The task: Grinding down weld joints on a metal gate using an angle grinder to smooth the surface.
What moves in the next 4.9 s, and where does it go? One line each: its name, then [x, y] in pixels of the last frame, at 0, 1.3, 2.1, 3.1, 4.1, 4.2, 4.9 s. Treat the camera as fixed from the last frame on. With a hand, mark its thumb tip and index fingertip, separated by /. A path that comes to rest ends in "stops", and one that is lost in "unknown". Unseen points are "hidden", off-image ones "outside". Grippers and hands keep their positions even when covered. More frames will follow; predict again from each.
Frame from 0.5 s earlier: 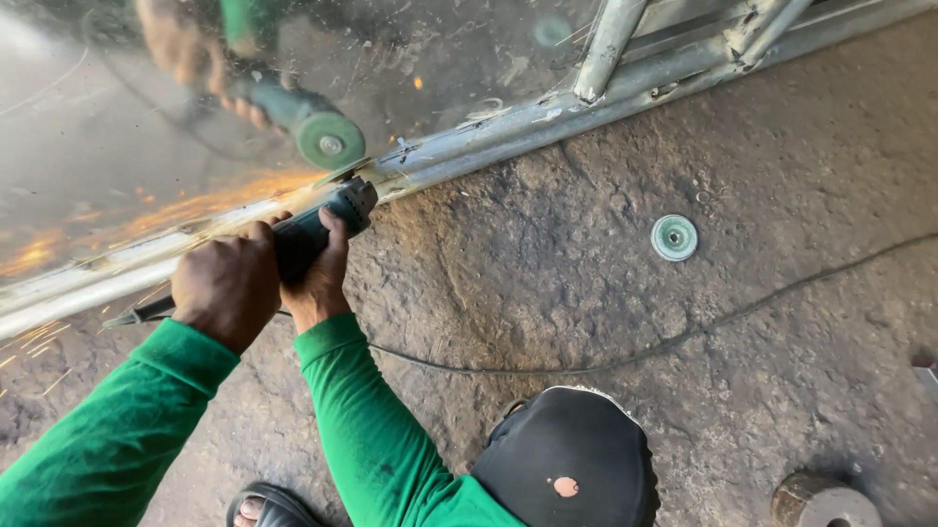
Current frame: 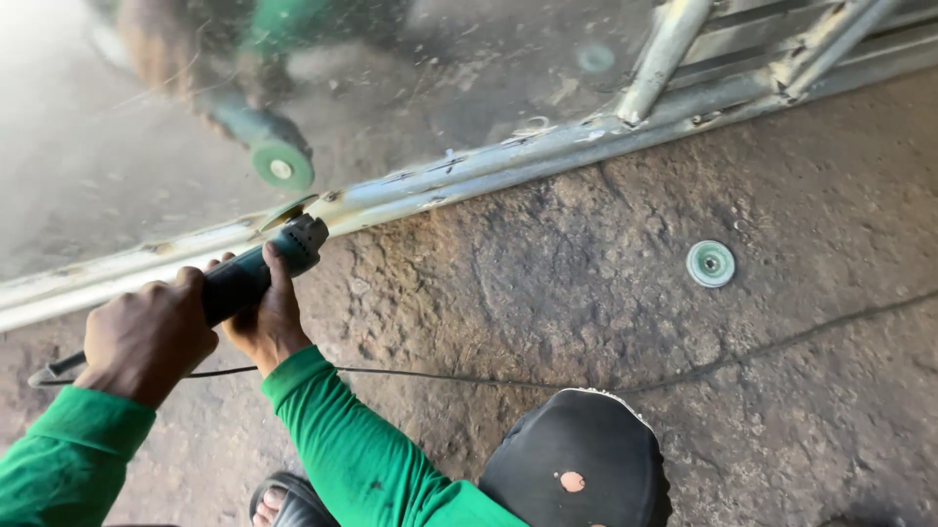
teal and black angle grinder: [254, 272] [271, 244] [283, 241] [277, 244] [261, 247] [254, 260] [223, 270]
left hand: [189, 312]/[186, 292] [204, 275]/[208, 253] [210, 270]/[214, 249] [207, 277]/[203, 259] [193, 287]/[190, 274] [196, 290]/[195, 270] [148, 304]/[151, 278]
right hand: [270, 234]/[240, 247] [278, 216]/[261, 221] [284, 214]/[265, 219] [280, 226]/[257, 228] [266, 227]/[249, 233] [269, 227]/[244, 232] [226, 242]/[199, 249]

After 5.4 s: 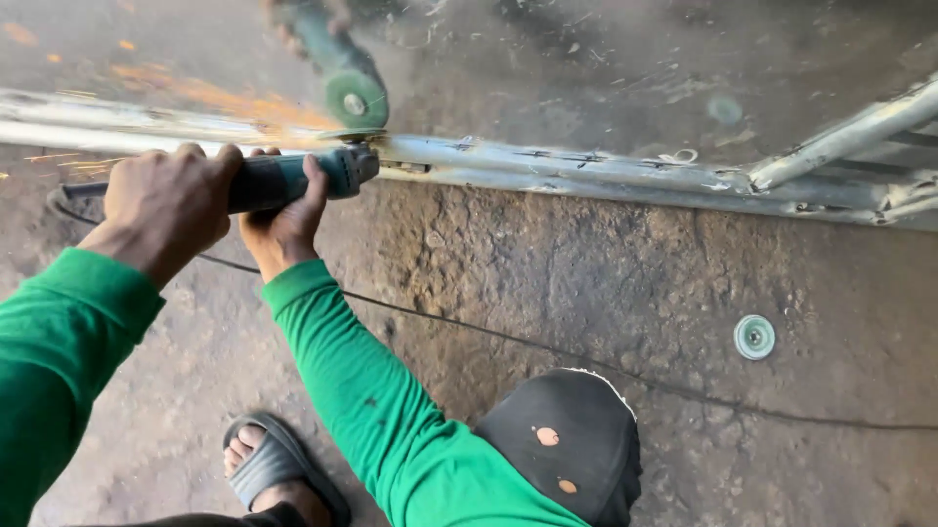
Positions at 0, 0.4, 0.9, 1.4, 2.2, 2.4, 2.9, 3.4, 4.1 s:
teal and black angle grinder: [293, 177] [272, 180] [259, 183] [273, 186] [266, 194] [259, 210] [249, 195] [270, 188] [273, 181]
left hand: [218, 209]/[228, 188] [184, 196]/[203, 177] [161, 211]/[176, 192] [197, 203]/[209, 180] [177, 217]/[188, 192] [190, 215]/[198, 191] [177, 221]/[183, 194] [189, 198]/[194, 169] [191, 206]/[188, 182]
right hand: [311, 170]/[283, 168] [286, 156]/[264, 155] [261, 160]/[248, 167] [292, 171]/[262, 172] [276, 172]/[257, 181] [284, 172]/[266, 179] [272, 168]/[271, 171] [293, 170]/[255, 161] [288, 164]/[265, 161]

